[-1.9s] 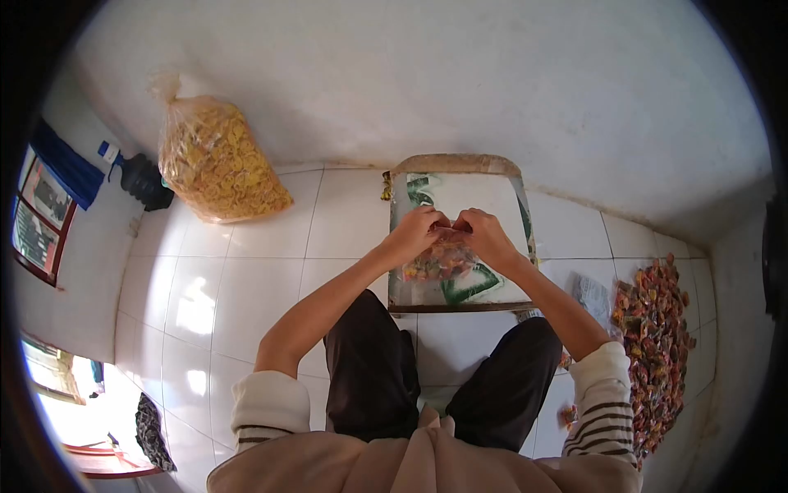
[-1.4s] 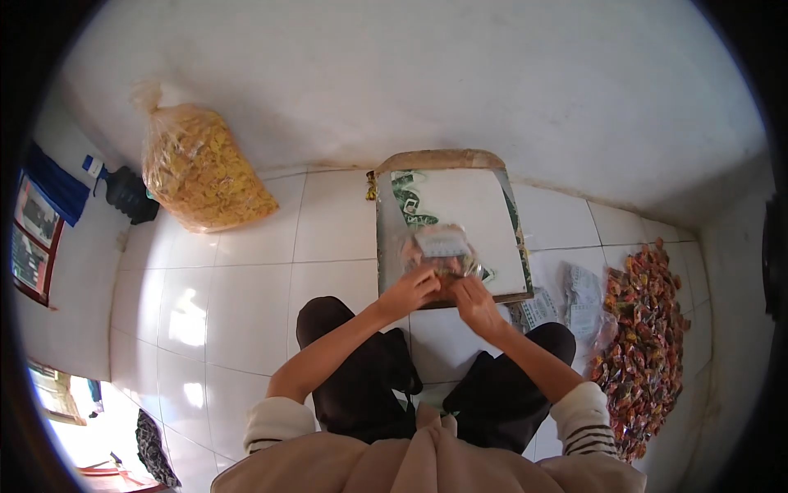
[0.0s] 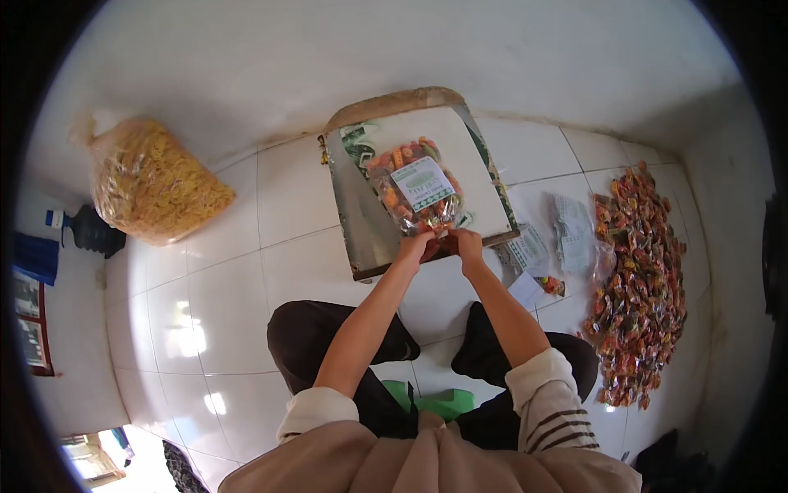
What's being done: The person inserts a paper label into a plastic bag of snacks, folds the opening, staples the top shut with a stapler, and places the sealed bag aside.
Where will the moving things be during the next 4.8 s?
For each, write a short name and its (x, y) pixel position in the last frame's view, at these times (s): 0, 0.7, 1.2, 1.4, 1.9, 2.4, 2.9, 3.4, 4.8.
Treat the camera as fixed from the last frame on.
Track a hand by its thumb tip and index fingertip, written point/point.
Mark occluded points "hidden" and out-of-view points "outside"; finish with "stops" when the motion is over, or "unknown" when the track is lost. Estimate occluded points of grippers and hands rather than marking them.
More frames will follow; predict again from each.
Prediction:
clear snack bag with white and green label: (416, 190) (452, 187) (457, 186) (458, 186) (416, 180) (400, 185) (399, 183) (398, 183) (388, 185)
lime green stapler: hidden (565, 284) (558, 278) (576, 262) (476, 241) (473, 238) (449, 251) (439, 239) (435, 243)
left hand: (434, 233)/(434, 234) (467, 232)/(463, 231) (467, 233)/(464, 231) (468, 232)/(465, 229) (431, 224)/(430, 222) (427, 228)/(426, 227) (426, 227)/(426, 224) (420, 230)/(421, 230) (425, 223)/(428, 228)
right hand: (450, 226)/(446, 233) (551, 257)/(550, 253) (548, 278)/(555, 271) (578, 264)/(581, 260) (468, 247)/(467, 238) (467, 248)/(479, 219) (446, 234)/(441, 241) (437, 219)/(434, 229) (432, 221)/(430, 228)

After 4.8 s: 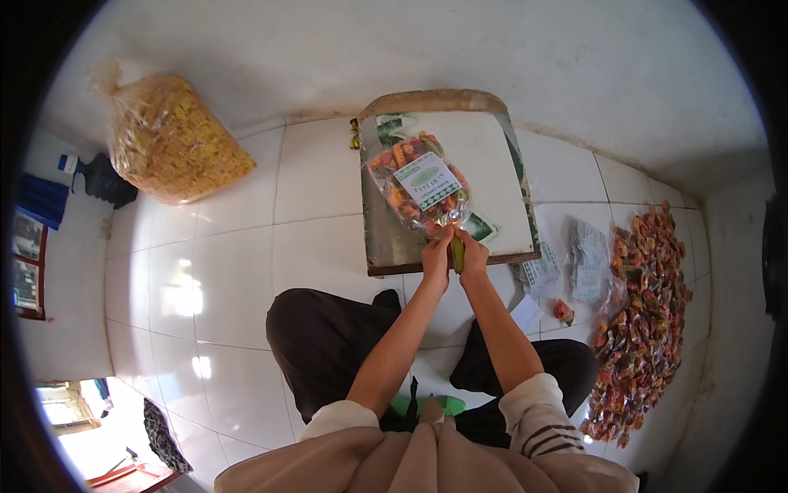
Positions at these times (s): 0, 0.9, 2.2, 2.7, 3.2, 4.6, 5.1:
clear snack bag with white and green label: (421, 185) (418, 187) (421, 229) stops
lime green stapler: (458, 253) (478, 252) (514, 215) (514, 182) (482, 174) (548, 205) (539, 219)
left hand: (451, 230)/(453, 235) (441, 234)/(441, 235) (496, 210)/(495, 187) (520, 183)/(512, 169) (472, 155)/(471, 138) (521, 219)/(535, 162) (520, 227)/(538, 175)
right hand: (458, 229)/(454, 235) (470, 232)/(470, 241) (497, 207)/(513, 182) (529, 176)/(527, 170) (518, 188)/(529, 174) (522, 210)/(553, 179) (520, 220)/(556, 184)

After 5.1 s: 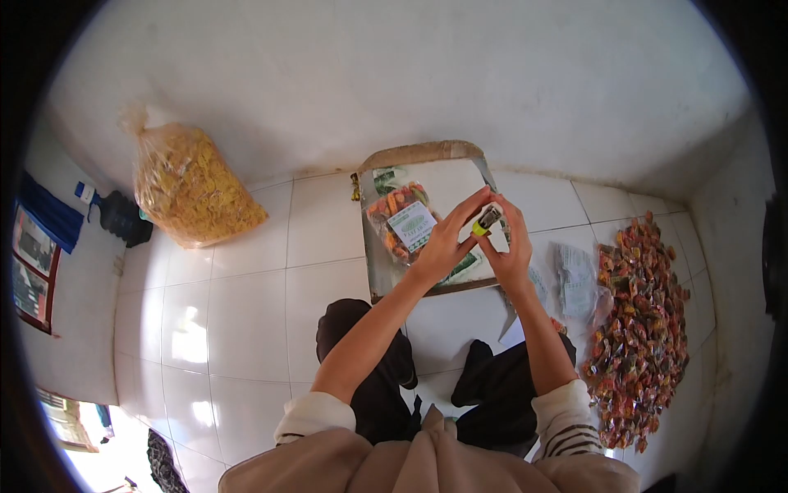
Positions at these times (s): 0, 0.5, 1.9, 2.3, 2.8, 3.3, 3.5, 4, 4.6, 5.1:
clear snack bag with white and green label: (408, 223) (413, 222) (405, 226) (402, 218) (392, 215) (396, 210) (399, 211) (405, 225) (399, 200) (396, 232)
lime green stapler: (485, 222) (488, 255) stops
left hand: (481, 237)/(485, 194) (430, 250)/(427, 240) (414, 267)/(400, 265) (401, 241)/(400, 239) (393, 233)/(395, 222) (405, 226)/(405, 220) (408, 229)/(408, 223) (412, 270)/(409, 267) (399, 208)/(394, 203) (398, 189)/(391, 194)
right hand: (480, 231)/(499, 198) (483, 257)/(498, 248) (429, 277)/(431, 266) (416, 252)/(414, 240) (409, 234)/(408, 229) (416, 231)/(416, 218) (424, 238)/(425, 229) (433, 271)/(433, 259) (421, 210)/(415, 204) (412, 196)/(411, 186)

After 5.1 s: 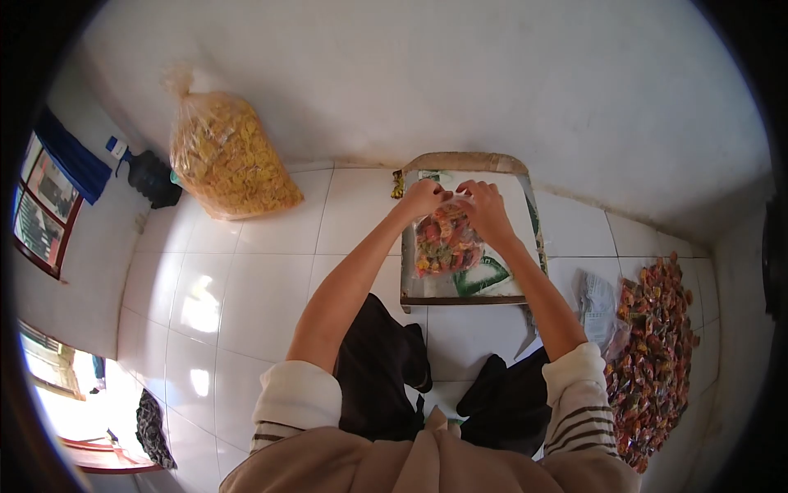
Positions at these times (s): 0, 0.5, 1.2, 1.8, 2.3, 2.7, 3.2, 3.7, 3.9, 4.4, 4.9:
clear snack bag with white and green label: (447, 237) (448, 227) (447, 235) (452, 234) (452, 243) (454, 215) (469, 227) (485, 226) stops
lime green stapler: (521, 277) (521, 277) (521, 277) (521, 277) (521, 277) (521, 277) (521, 271) (501, 292) (498, 285) stops
left hand: (449, 194)/(441, 197) (454, 191)/(448, 196) (451, 217)/(456, 205) (455, 214)/(455, 205) (450, 288)/(445, 278) (449, 250)/(454, 254) (474, 270)/(472, 270) (485, 268)/(484, 267) (482, 268)/(482, 266) (482, 268)/(483, 268) (494, 262)/(494, 264)
right hand: (463, 203)/(464, 193) (472, 208)/(471, 197) (473, 218)/(472, 211) (468, 218)/(470, 211) (463, 282)/(463, 280) (466, 261)/(464, 256) (515, 269)/(531, 258) (509, 274)/(498, 280) (502, 266)/(492, 276) (496, 266)/(490, 271) (496, 268)/(493, 271)

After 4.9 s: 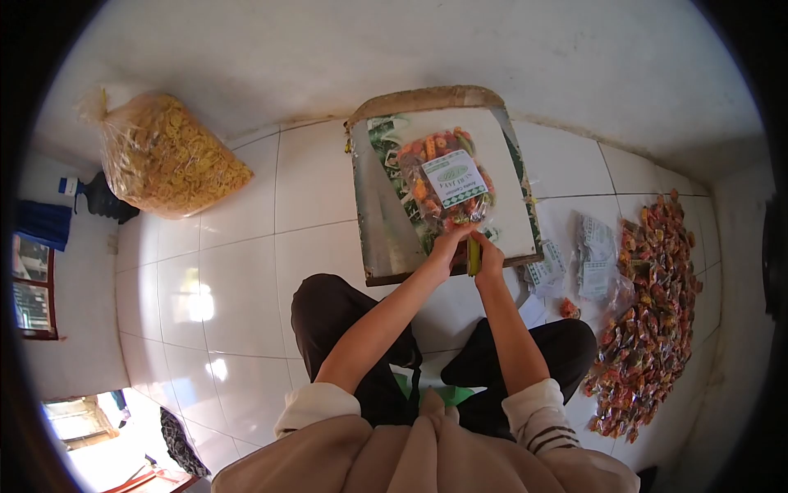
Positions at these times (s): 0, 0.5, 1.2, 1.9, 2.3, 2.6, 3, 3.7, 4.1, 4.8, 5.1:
clear snack bag with white and green label: (448, 180) (447, 181) (448, 181) (438, 167) (437, 170) (440, 170) (438, 175) stops
left hand: (471, 226)/(471, 227) (465, 231)/(468, 232) (457, 234)/(458, 234) (449, 217)/(449, 221) (447, 220)/(449, 226) (450, 221)/(452, 223) (450, 227)/(453, 230) (451, 229)/(455, 228) (464, 221)/(463, 219) (455, 219)/(454, 221) (454, 224)/(453, 230)
right hand: (474, 232)/(471, 235) (474, 231)/(471, 234) (485, 231)/(472, 236) (475, 247)/(472, 232) (471, 247)/(477, 218) (471, 227)/(461, 230) (464, 221)/(458, 224) (466, 221)/(461, 223) stops

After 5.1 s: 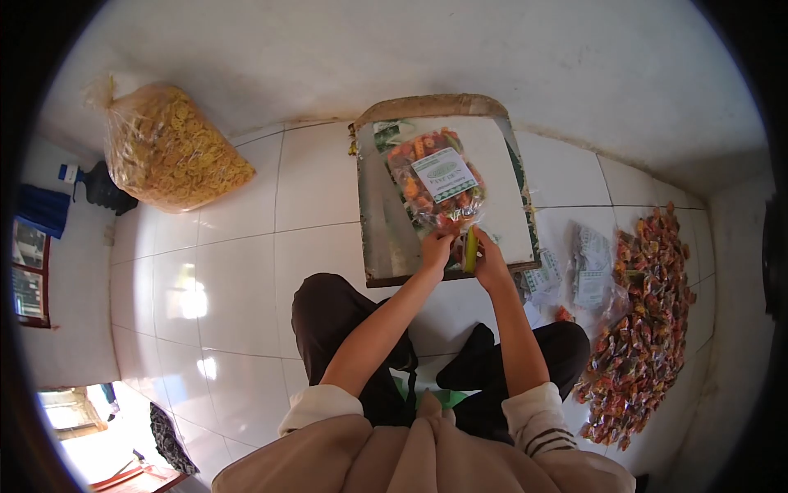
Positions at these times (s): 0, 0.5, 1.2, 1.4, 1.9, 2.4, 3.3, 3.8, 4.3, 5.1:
clear snack bag with white and green label: (438, 180) (438, 180) (419, 219) (425, 240) (411, 279) (296, 289) (254, 181) (248, 152) (249, 143) (251, 155)
lime green stapler: (470, 250) (486, 242) (486, 251) (487, 254) stops
left hand: (456, 229)/(455, 235) (454, 227)/(454, 231) (394, 225)/(366, 232) (402, 223)/(395, 230) (393, 226)/(383, 190) (285, 214)/(293, 184) (283, 198)/(256, 183) (278, 178)/(267, 162) (279, 168)/(269, 151) (393, 246)/(378, 209)
right hand: (477, 227)/(467, 232) (479, 241)/(501, 230) (457, 200)/(452, 206) (465, 192)/(451, 201) (503, 155)/(471, 145) (425, 132)/(386, 131) (292, 176)/(307, 174) (285, 180)/(284, 153) (290, 173)/(288, 150) (506, 220)/(534, 199)

